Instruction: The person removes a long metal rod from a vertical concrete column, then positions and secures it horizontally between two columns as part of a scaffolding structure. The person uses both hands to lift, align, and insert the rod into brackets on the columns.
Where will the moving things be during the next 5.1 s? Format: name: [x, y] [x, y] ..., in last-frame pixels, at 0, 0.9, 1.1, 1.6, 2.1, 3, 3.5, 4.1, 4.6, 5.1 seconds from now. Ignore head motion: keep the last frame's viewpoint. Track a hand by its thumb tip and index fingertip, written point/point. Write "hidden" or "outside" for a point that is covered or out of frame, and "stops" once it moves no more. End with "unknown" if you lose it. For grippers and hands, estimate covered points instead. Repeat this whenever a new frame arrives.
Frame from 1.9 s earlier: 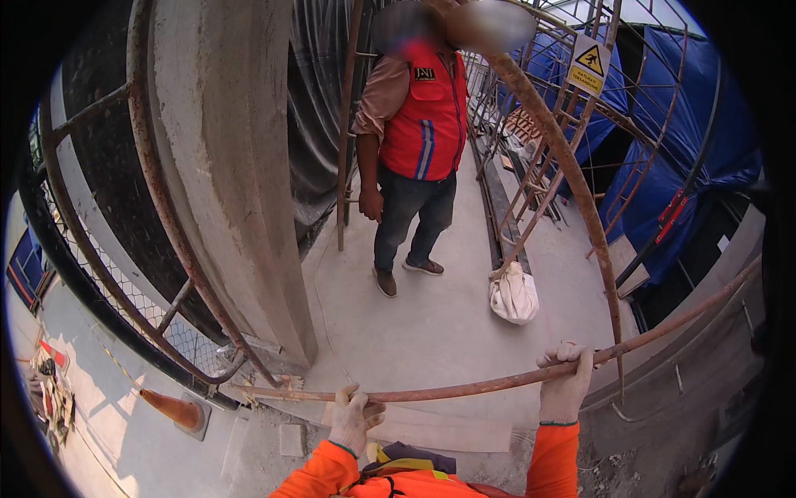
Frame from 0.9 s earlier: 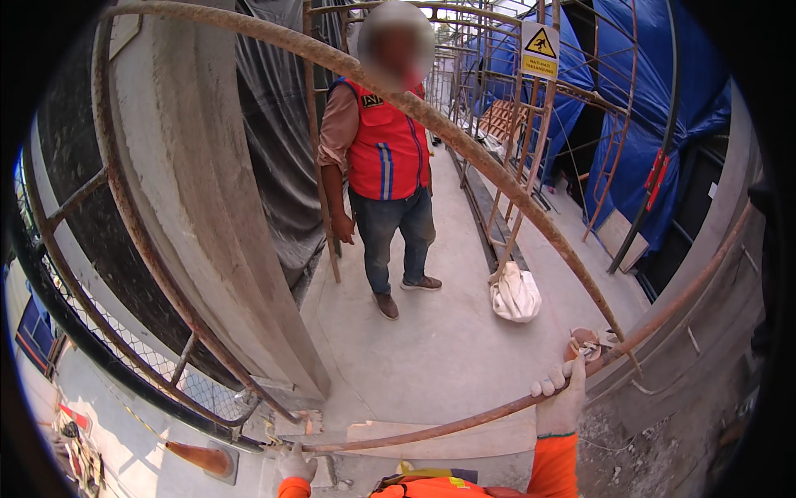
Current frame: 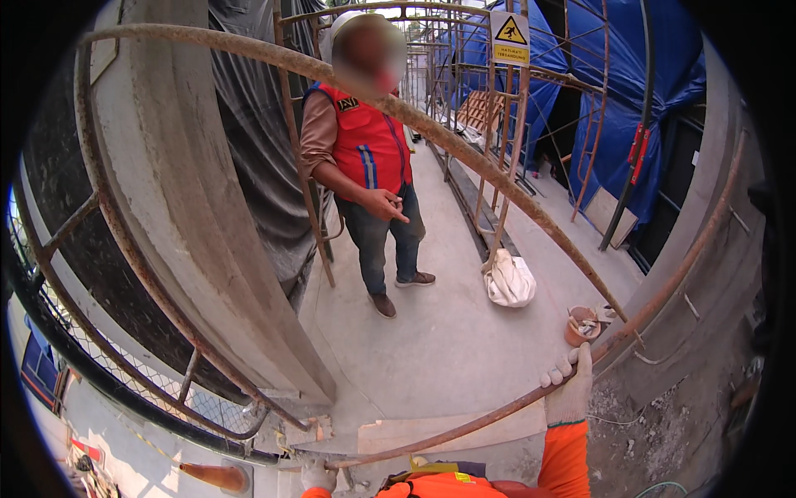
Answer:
long rusty metal brace rod: [535, 396] [556, 396] [556, 399] [553, 400] [607, 341] [554, 385] [552, 377] [539, 393] [507, 414] [491, 399]
left hand: [337, 469]/[329, 466] [348, 477]/[336, 476] [350, 478]/[337, 477] [350, 481]/[338, 478] [353, 475]/[350, 469] [347, 471]/[334, 464] [343, 464]/[332, 461] [341, 474]/[329, 472] [104, 391]/[101, 377] unknown
right hand: [588, 343]/[576, 363] [590, 355]/[578, 370] [591, 357]/[578, 373] [591, 358]/[578, 373] [630, 357]/[642, 354] [385, 400]/[364, 371] [452, 460]/[458, 444] [420, 447]/[413, 448] [425, 446]/[417, 450] [421, 425]/[416, 428]

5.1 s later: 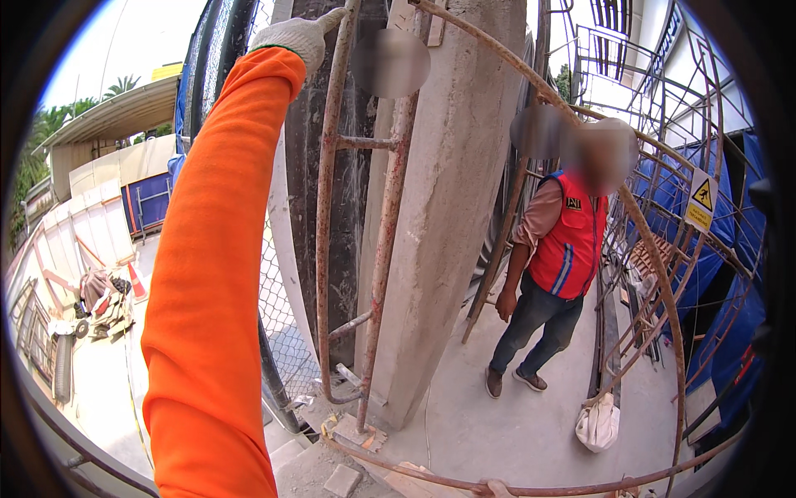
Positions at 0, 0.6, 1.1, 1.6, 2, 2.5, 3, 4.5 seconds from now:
long rusty metal brace rod: [553, 491] [535, 486] [487, 460] [467, 446] [463, 447] [440, 465] [441, 469] [448, 453]
left hand: [319, 40]/[322, 21] [313, 86]/[309, 89] [315, 392]/[314, 401] [330, 415]/[320, 406] [331, 398]/[332, 406] [352, 408]/[348, 403] [347, 406]/[345, 403] [348, 401]/[347, 403]
right hand: [490, 482]/[483, 482] [497, 475]/[489, 477] [513, 453]/[506, 457] [525, 437]/[515, 453] [526, 436]/[516, 453] [529, 455]/[519, 457] [530, 459]/[520, 459] [443, 445]/[426, 443]

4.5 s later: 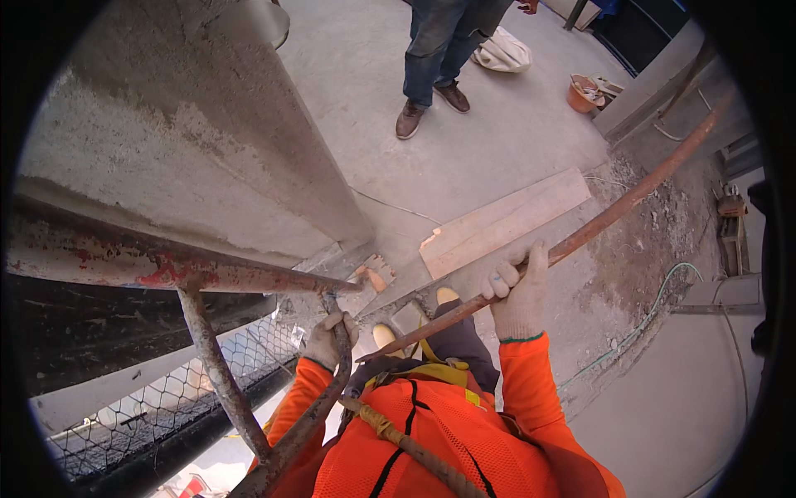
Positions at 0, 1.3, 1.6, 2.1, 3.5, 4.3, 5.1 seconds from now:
long rusty metal brace rod: [566, 247] [510, 273] [512, 268] [498, 247] [498, 211] [505, 193] [494, 175]
left hand: [338, 319]/[342, 322] [332, 328]/[336, 329] [331, 337]/[345, 342] [312, 332]/[328, 332] [342, 330]/[334, 317] [312, 312]/[331, 314] [309, 315]/[312, 314]
right hand: [541, 241]/[520, 264] [545, 218]/[531, 253] [538, 205]/[523, 241] [521, 189]/[509, 224] [497, 177]/[489, 209] [493, 172]/[484, 204] [475, 158]/[455, 170]

